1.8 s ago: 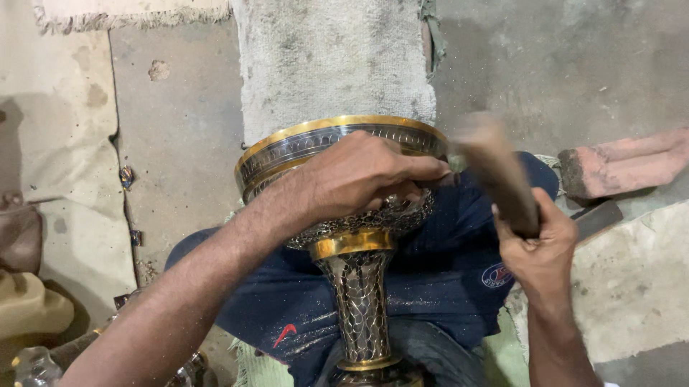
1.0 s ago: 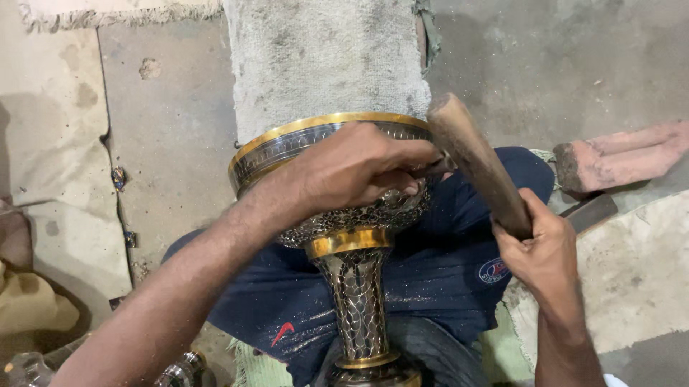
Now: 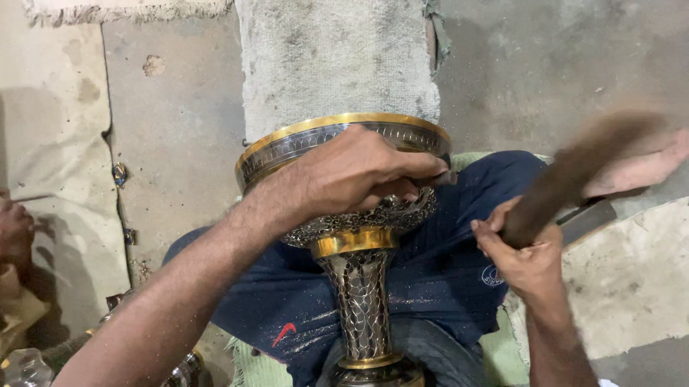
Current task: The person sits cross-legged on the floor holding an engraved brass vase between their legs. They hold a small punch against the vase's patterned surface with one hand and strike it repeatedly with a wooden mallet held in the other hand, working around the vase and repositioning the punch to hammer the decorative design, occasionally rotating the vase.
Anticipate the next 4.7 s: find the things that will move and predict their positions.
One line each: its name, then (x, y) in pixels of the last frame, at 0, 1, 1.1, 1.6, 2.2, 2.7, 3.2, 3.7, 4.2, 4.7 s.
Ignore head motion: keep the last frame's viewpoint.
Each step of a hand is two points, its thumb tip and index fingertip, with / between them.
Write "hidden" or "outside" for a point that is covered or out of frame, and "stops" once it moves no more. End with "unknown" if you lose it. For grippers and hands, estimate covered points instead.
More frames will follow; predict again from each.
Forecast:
wooden mallet stick: (571, 181) (522, 162) (508, 165) (481, 181) (518, 190) (480, 192) (519, 192) (478, 173) (519, 192) (499, 212)
small metal punch: (441, 178) (444, 180) (448, 178) (438, 176) (430, 180) (430, 184) (430, 186) (434, 186) (426, 143) (412, 164)
left hand: (404, 181)/(443, 167) (417, 191)/(450, 172) (416, 185)/(454, 169) (413, 198)/(439, 174) (406, 201)/(434, 169) (405, 199)/(433, 176) (405, 203)/(439, 179) (410, 200)/(444, 184) (407, 158)/(433, 141) (391, 191)/(415, 159)
right hand: (478, 231)/(487, 217) (484, 219)/(495, 212) (478, 220)/(493, 219) (467, 236)/(478, 232) (466, 240)/(482, 236) (461, 231)/(472, 220) (465, 223)/(482, 219) (464, 232)/(472, 217) (474, 238)/(488, 237) (454, 268)/(465, 259)

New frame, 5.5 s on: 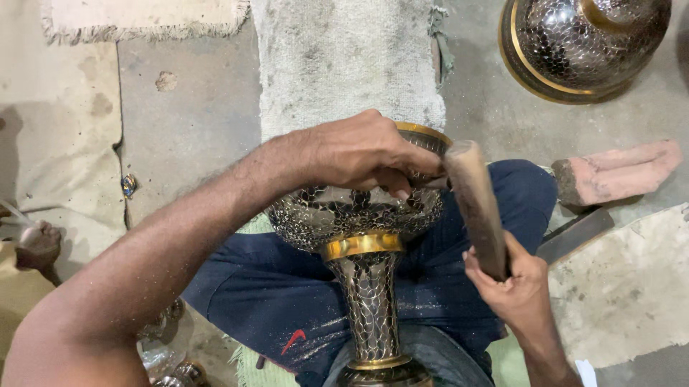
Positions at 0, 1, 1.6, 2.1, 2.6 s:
wooden mallet stick: (478, 211) (516, 219) (498, 201) (556, 218) (506, 345)
small metal punch: (431, 182) (434, 186) (434, 187) (379, 136) (154, 238)
left hand: (410, 197)/(430, 178) (408, 199)/(437, 182) (410, 200)/(443, 183) (371, 153)/(395, 135) (201, 235)/(170, 236)
right hand: (466, 258)/(481, 253) (480, 245)/(495, 243) (471, 248)/(485, 239) (511, 262)/(529, 254) (487, 342)/(514, 319)

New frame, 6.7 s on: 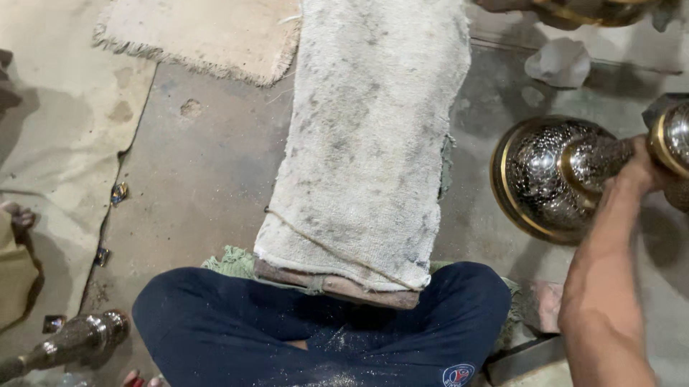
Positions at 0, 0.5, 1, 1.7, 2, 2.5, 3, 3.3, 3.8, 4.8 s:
engraved black and gold brass vase: (581, 172) (532, 245) outside (263, 372) (285, 349) (306, 324) (306, 321) (316, 306) (313, 318) (318, 361)
small metal punch: hidden outside outside hidden hidden hidden (193, 371) outside hidden hidden
left hand: (139, 348)/(108, 349) (125, 374)/(81, 375) (146, 374)/(116, 362) (130, 291)/(217, 265) (166, 271)/(236, 252) (203, 248)/(243, 234) (176, 338)/(196, 342) (260, 377)/outside (252, 385)/outside outside

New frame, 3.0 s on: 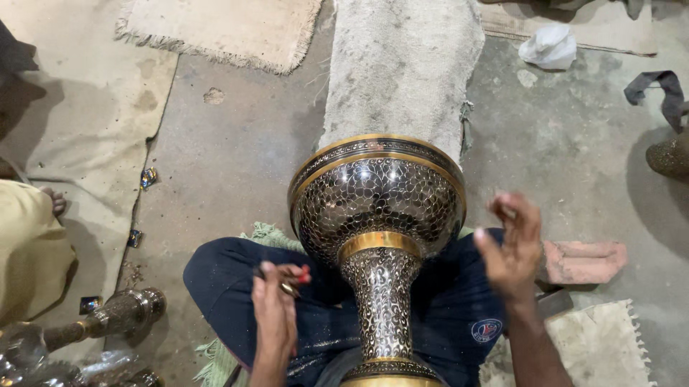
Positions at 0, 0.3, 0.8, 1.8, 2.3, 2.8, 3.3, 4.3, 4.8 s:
engraved black and gold brass vase: (379, 234) (379, 230) (383, 233) (384, 274) stops
wooden mallet stick: hidden hidden hidden hidden hidden hidden hidden (519, 379) (538, 339)
small metal punch: (282, 285) (350, 327) hidden hidden hidden (316, 331) (183, 319) (243, 310) (275, 306)
left hand: (267, 257)/(281, 263) (331, 296)/(361, 308) (332, 294)/(371, 314) (347, 343)/(384, 340) (350, 335)/(395, 342) (334, 330)/(325, 325) (197, 296)/(186, 288) (197, 276)/(166, 269) (280, 310)/(277, 287)
right hand: (476, 234)/(503, 200) (442, 89)/(473, 90) (458, 90)/(445, 101) (453, 132)/(461, 123) (452, 121)/(440, 121) (466, 195)/(469, 162) (524, 281)/(508, 266) (499, 355)/(519, 340) (507, 332)/(517, 313)

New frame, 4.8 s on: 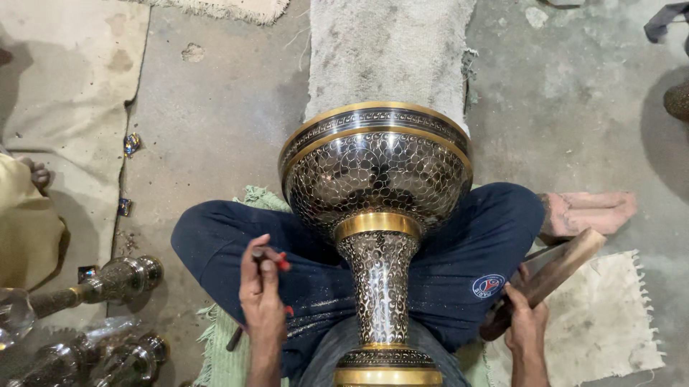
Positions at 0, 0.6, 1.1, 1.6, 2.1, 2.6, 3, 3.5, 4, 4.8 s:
engraved black and gold brass vase: (377, 215) (377, 215) (377, 216) (377, 220) (365, 225) (354, 220) (354, 220) (346, 222) (342, 222) (341, 226)
wooden mallet stick: (544, 282) (565, 217) (504, 159) (500, 156) (493, 171) (555, 211) (526, 213) (509, 199) (463, 164) (392, 156)
small metal punch: (265, 256) (324, 290) (324, 301) (326, 332) (299, 334) (262, 251) (254, 180) (283, 176) (288, 191) (295, 201)
left hand: (270, 259)/(267, 237) (327, 299)/(341, 284) (314, 333)/(336, 286) (329, 368)/(345, 305) (306, 365)/(326, 318) (273, 267)/(272, 238) (271, 192)/(259, 167) (296, 192)/(279, 159) (309, 200)/(289, 173) (313, 207)/(298, 184)
right hand: (511, 276)/(522, 259) (518, 228)/(517, 211) (475, 165)/(465, 163) (472, 166)/(464, 168) (467, 182)/(471, 172) (507, 216)/(517, 202) (490, 242)/(492, 242) (504, 254)/(515, 224) (492, 227)/(502, 186) (442, 190)/(441, 161)

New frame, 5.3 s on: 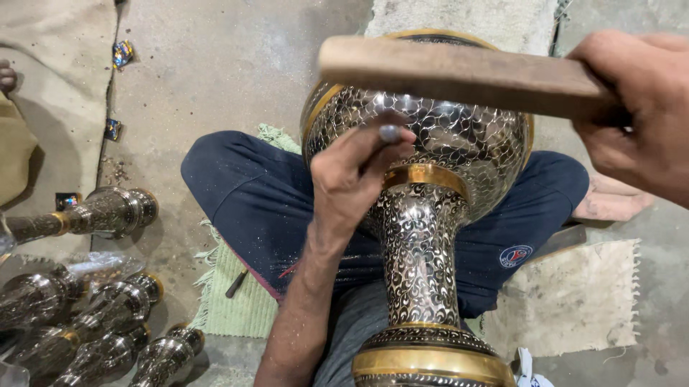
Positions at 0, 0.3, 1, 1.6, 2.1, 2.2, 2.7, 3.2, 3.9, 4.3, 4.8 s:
wooden mallet stick: (474, 78) (482, 90) (458, 81) (460, 113) (467, 112) (468, 116) (482, 50) (397, 23) (410, 76) (432, 98) (406, 86)
small metal punch: (389, 134) (390, 134) (391, 134) hidden hidden hidden (372, 111) (379, 107) (388, 121) hidden hidden
left hand: (404, 139)/(403, 126) (409, 147)/(398, 114) (403, 142)/(399, 122) (405, 145)/(401, 127) (396, 146)/(395, 136) (394, 144)/(395, 132) (393, 122)/(383, 88) (394, 121)/(384, 93) (400, 127)/(392, 116) (395, 130)/(394, 118) (395, 135)/(388, 125)
right hand: (556, 111)/(573, 89) (526, 143)/(546, 89) (591, 133)/(569, 97) (582, 111)/(564, 82) (585, 102)/(570, 75) (599, 112)/(582, 82) (601, 71)/(585, 51) (547, 47)/(539, 20) (572, 95)/(488, 48) (574, 111)/(492, 53) (553, 99)/(486, 59)

